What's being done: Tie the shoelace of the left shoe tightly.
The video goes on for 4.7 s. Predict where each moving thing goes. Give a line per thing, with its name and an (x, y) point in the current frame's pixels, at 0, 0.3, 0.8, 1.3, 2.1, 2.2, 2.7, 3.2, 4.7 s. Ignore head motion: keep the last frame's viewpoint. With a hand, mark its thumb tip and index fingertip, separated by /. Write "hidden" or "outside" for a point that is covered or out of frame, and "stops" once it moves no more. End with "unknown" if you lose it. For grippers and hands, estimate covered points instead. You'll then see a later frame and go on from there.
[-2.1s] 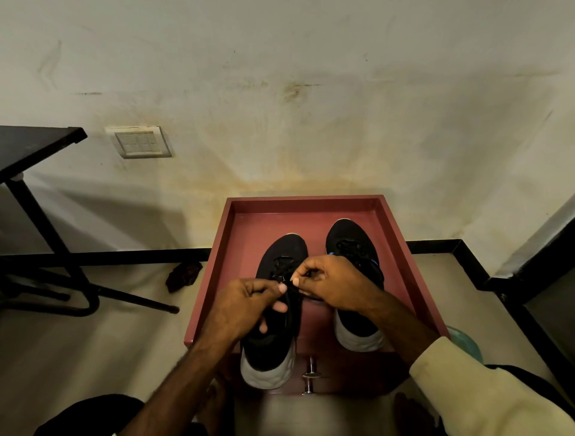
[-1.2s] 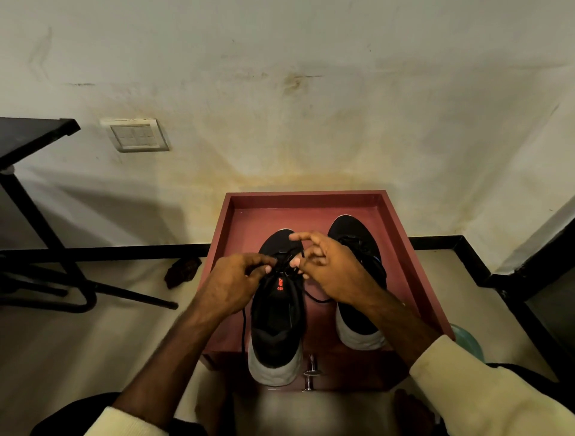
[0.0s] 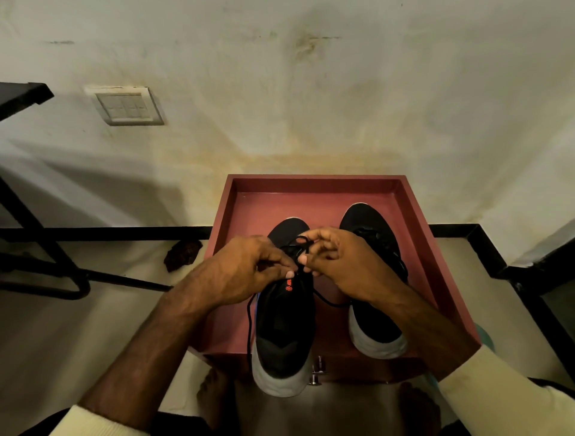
black sneaker with white sole: (285, 308) (285, 308) (285, 308) (284, 307) (286, 307) (288, 307) (291, 307) (280, 311) (297, 307)
black shoelace: (296, 256) (297, 255) (292, 259) (292, 258) (293, 259) (294, 260) (294, 260) (296, 259) (287, 267)
left hand: (290, 272)/(298, 266) (284, 277)/(295, 275) (274, 282)/(276, 267) (271, 272)/(281, 271) (276, 265)/(278, 272) (275, 263)/(276, 270) (283, 270)/(285, 271) (282, 259)/(291, 256) (265, 268)/(272, 263)
right hand: (304, 257)/(300, 241) (309, 257)/(305, 239) (310, 257)/(305, 238) (306, 257)/(300, 239) (307, 260)/(300, 243) (307, 260)/(300, 243) (308, 260)/(300, 244) (306, 264)/(298, 246) (304, 280)/(302, 230)

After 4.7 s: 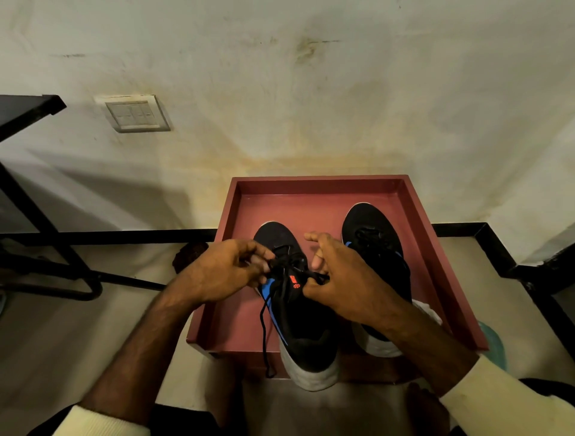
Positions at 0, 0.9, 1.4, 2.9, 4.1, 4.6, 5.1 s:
black shoelace: (289, 267) (291, 266) (291, 265) (292, 270) (294, 272) (293, 258) (295, 239)
left hand: (268, 268)/(275, 264) (275, 273)/(274, 273) (278, 262)/(276, 263) (288, 289)/(273, 285) (278, 284)/(270, 282) (283, 237)/(282, 226) (295, 234)/(295, 216)
right hand: (305, 280)/(304, 231) (306, 281)/(302, 232) (304, 283)/(301, 234) (328, 273)/(312, 263) (332, 237)/(328, 230) (310, 239)/(307, 227) (295, 239)/(288, 234)

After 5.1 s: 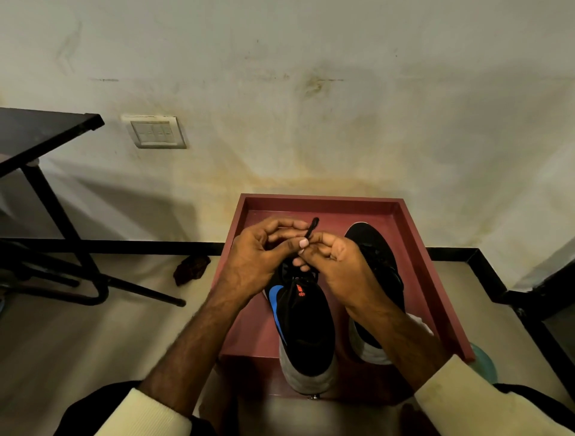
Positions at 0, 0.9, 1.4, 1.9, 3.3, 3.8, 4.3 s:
black shoelace: (302, 248) (296, 261) (301, 272) (299, 285) (297, 271) (296, 269) (295, 265)
left hand: (302, 243)/(302, 228) (305, 244)/(282, 260) (282, 249)/(276, 268) (260, 291)/(249, 292) (284, 257)/(286, 248) (290, 264)/(291, 254) (295, 263)/(292, 259)
right hand: (302, 248)/(295, 243) (296, 269)/(301, 270) (348, 232)/(338, 254) (352, 258)/(356, 263) (314, 249)/(303, 242) (300, 253)/(294, 244) (295, 268)/(300, 251)

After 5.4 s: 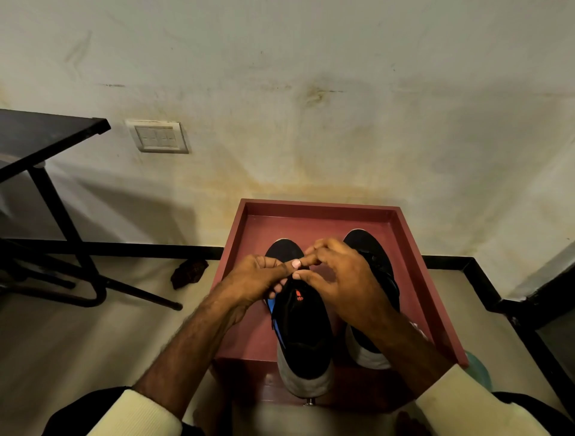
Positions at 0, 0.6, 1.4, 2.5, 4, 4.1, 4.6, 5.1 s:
black sneaker with white sole: (301, 318) (300, 318) (294, 315) (298, 298) (291, 297) stops
black shoelace: (295, 273) (296, 282) (306, 262) stops
black sneaker with white sole: (379, 286) (379, 286) (379, 286) (369, 299) (359, 304) stops
left hand: (301, 263)/(292, 282) (277, 278)/(265, 295) (286, 317)/(286, 281) (294, 272)/(286, 262) (271, 258)/(274, 239) (286, 263)/(284, 247) (277, 259)/(297, 255) (284, 257)/(286, 256)
right hand: (299, 271)/(304, 267) (328, 270)/(339, 278) (307, 292)/(313, 285) (372, 294)/(374, 260) (353, 259)/(349, 235) (339, 262)/(333, 244) (316, 259)/(314, 258) (335, 238)/(326, 237)

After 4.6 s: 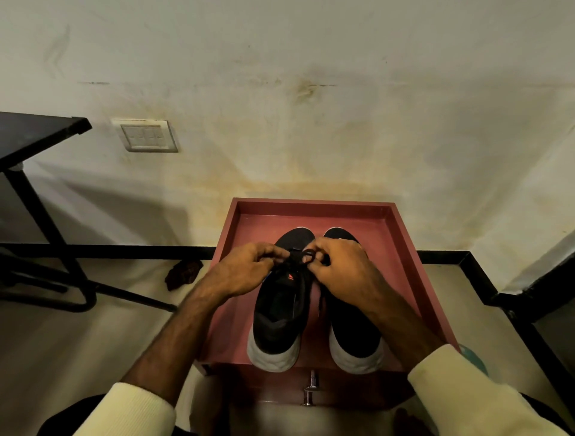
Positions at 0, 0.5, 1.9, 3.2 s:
left hand: (268, 260)/(289, 255) (275, 258)/(278, 257) (270, 260)/(269, 264) (269, 266)/(270, 265)
right hand: (309, 259)/(306, 259) (326, 238)/(317, 237) (306, 269)/(301, 263) (317, 279)/(312, 265)

